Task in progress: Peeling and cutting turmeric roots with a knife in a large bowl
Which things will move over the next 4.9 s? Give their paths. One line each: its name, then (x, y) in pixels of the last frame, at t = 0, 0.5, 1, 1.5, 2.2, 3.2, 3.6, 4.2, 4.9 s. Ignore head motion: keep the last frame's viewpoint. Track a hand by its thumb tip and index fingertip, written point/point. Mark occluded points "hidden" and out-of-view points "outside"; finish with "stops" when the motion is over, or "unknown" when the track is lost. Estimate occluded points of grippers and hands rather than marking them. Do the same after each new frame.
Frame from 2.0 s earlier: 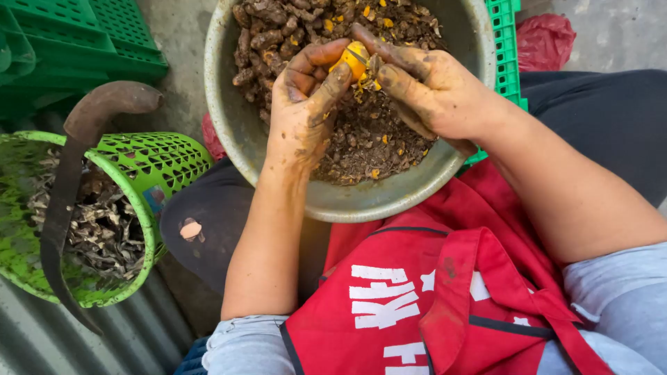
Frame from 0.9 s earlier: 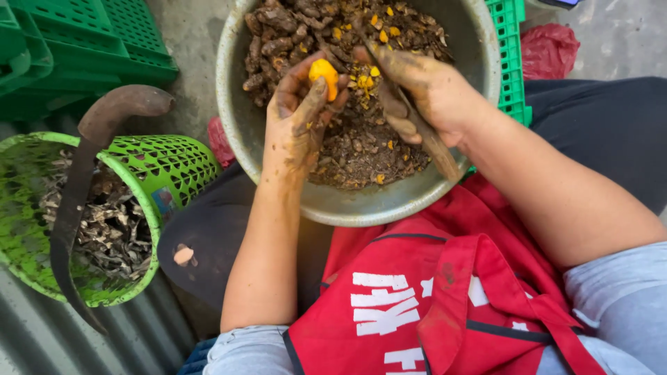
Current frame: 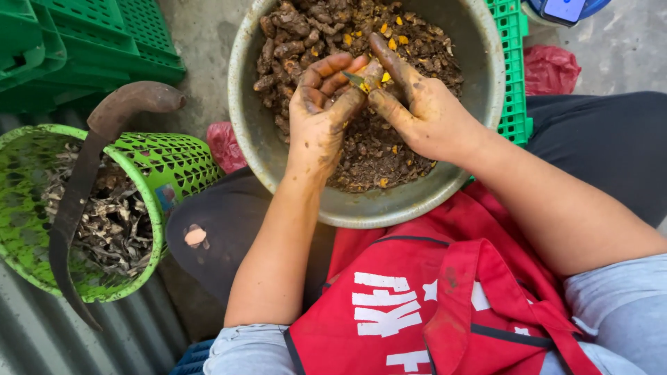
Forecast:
small wooden-handled knife: (367, 86) (411, 67) (394, 79) (375, 82) (379, 128) (357, 98) (394, 124) (375, 90) (411, 113)
stubby turmeric piece: (361, 79) (387, 62) (387, 70) (367, 71) (339, 97) (340, 105) (352, 94) (359, 82) (365, 86)
left hand: (362, 92)/(347, 59) (385, 73)/(370, 47) (376, 82)/(363, 52) (367, 87)/(344, 59) (345, 103)/(323, 88) (345, 110)/(324, 96) (354, 107)/(334, 85) (348, 80)/(361, 62) (355, 89)/(357, 66)
right hand: (376, 96)/(375, 40) (407, 71)/(406, 19) (397, 91)/(407, 21) (384, 95)/(384, 35) (356, 102)/(339, 69) (357, 105)/(340, 74) (364, 81)/(344, 83) (381, 99)/(368, 59) (389, 70)/(360, 59)

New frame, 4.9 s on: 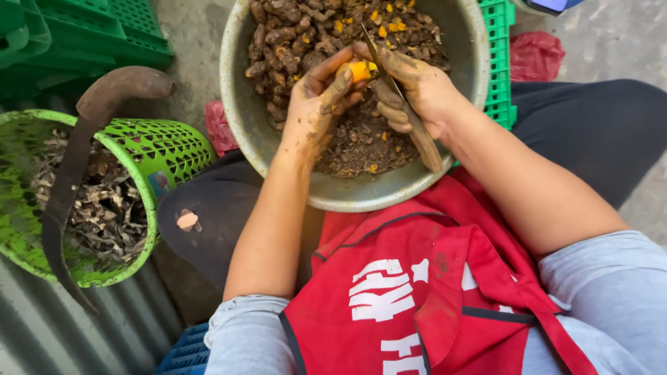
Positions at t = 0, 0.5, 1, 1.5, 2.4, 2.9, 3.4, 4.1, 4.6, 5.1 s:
small wooden-handled knife: (401, 99) (444, 151) (441, 137) (438, 125) (431, 125) (429, 121) (433, 117) (424, 134) (385, 118) (349, 107)
left hand: (348, 75)/(350, 51) (345, 148)/(338, 135) outside (353, 170)/(349, 129) (358, 160)/(346, 143) (332, 135)/(315, 119) (328, 118)/(300, 88) (333, 128)/(331, 108) (327, 86)/(335, 62) (271, 64)/(341, 61)
right hand: (380, 57)/(352, 45) (415, 127)/(408, 143) (413, 107)/(401, 122) (416, 94)/(397, 104) (408, 104)/(396, 91) (411, 105)/(391, 81) (426, 97)/(406, 81) (423, 135)/(413, 114) (397, 143)/(381, 103) (370, 139)/(348, 102)

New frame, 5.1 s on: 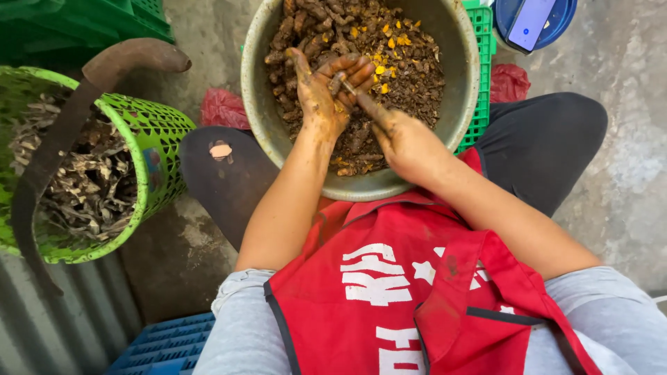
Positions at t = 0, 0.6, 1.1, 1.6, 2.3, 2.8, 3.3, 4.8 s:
small wooden-handled knife: (360, 98) (377, 104) (360, 124) (371, 119) (390, 110) (369, 103) (396, 95) (374, 73)
slender turmeric piece: (336, 84) (346, 86) (349, 90) (356, 89) (348, 86) (348, 97) (355, 88) (365, 86)
left hand: (291, 51)/(354, 58) (301, 47)/(369, 67) (313, 50)/(371, 73) (329, 56)/(359, 40) (302, 47)/(369, 56) (314, 59)/(374, 72) (366, 67)/(364, 51) (362, 76)/(363, 79)
right hand: (375, 129)/(359, 94) (390, 127)/(379, 97) (371, 150)/(356, 118) (381, 142)/(369, 116) (397, 127)/(389, 98) (379, 132)/(369, 99) (402, 113)/(396, 104) (356, 105)/(393, 84)

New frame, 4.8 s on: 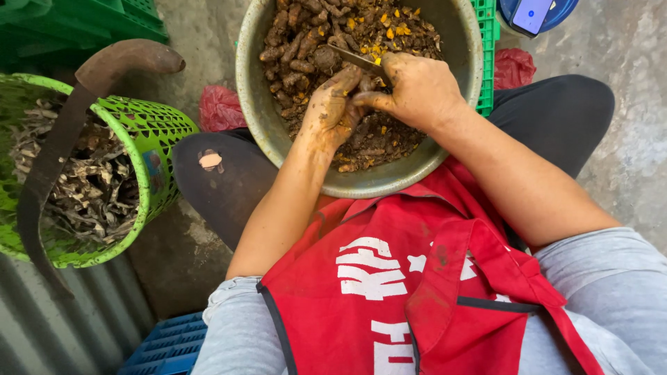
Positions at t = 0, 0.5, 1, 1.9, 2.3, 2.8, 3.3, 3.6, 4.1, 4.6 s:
small wooden-handled knife: (373, 68) (375, 66) (371, 74) (381, 62) (377, 60) (372, 85) (371, 86) (381, 59) (381, 85) (385, 63)
left hand: (360, 71)/(362, 74) (360, 70)/(359, 60) (357, 70)/(364, 62) (352, 64)/(357, 51) (358, 65)/(362, 58) (355, 64)/(358, 52) (356, 63)/(357, 53) (358, 66)/(360, 58) (359, 65)/(362, 52) (353, 62)/(357, 43)
right hand: (356, 102)/(393, 78) (355, 106)/(394, 74) (355, 105)/(388, 79) (358, 95)/(394, 74) (358, 103)/(390, 71) (360, 98)/(395, 88) (363, 98)/(395, 91) (360, 104)/(394, 72) (373, 98)/(404, 89) (390, 75)/(384, 41)

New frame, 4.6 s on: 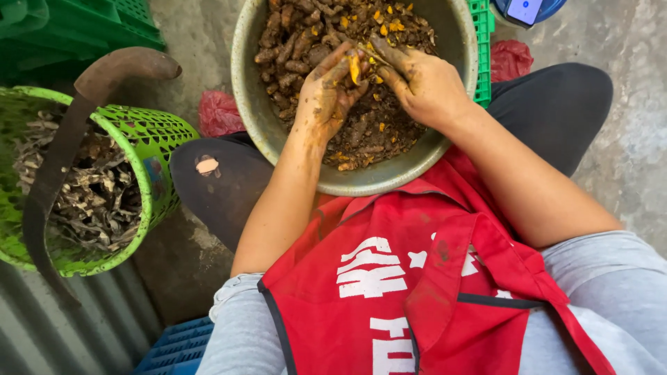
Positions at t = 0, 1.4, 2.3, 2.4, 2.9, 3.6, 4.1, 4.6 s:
small wooden-handled knife: (379, 60) (379, 88) (374, 92) (375, 91) (379, 57) (382, 60) (377, 74) (373, 87)
slender turmeric piece: (354, 69) (355, 69) (347, 59) (351, 63) (373, 80) (362, 74) stops
left hand: (348, 61)/(351, 42) (360, 79)/(353, 55) (348, 65)/(343, 44) (352, 68)/(350, 47) (371, 87)/(377, 68) (354, 67)/(354, 57) (355, 70)/(354, 60) (351, 65)/(353, 58)
right hand: (385, 72)/(377, 39) (384, 97)/(376, 70) (383, 105)/(373, 78) (384, 106)/(373, 80) (386, 69)/(380, 49) (362, 99)/(394, 73) (361, 100)/(394, 79) (364, 102)/(403, 91)

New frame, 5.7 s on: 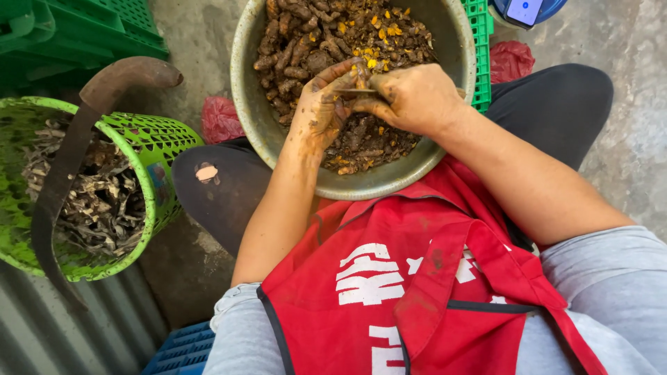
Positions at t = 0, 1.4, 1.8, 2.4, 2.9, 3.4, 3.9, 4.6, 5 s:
small wooden-handled knife: (367, 92) (376, 86) (376, 69) (371, 89) (377, 64) (372, 68) (375, 65) (400, 103) (367, 98)
left hand: (356, 75)/(361, 62) (358, 90)/(362, 57) (358, 78)/(361, 58) (357, 85)/(359, 54) (365, 84)/(366, 64) (363, 85)/(363, 70) (365, 85)/(367, 67) (365, 84)/(364, 63) (354, 73)/(354, 52)
right hand: (356, 107)/(385, 93) (375, 95)/(377, 43) (374, 78)/(372, 39) (377, 96)/(369, 55) (380, 77)/(374, 41) (375, 82)/(365, 54) (382, 78)/(370, 59) (378, 69)/(380, 84) (369, 106)/(365, 61)

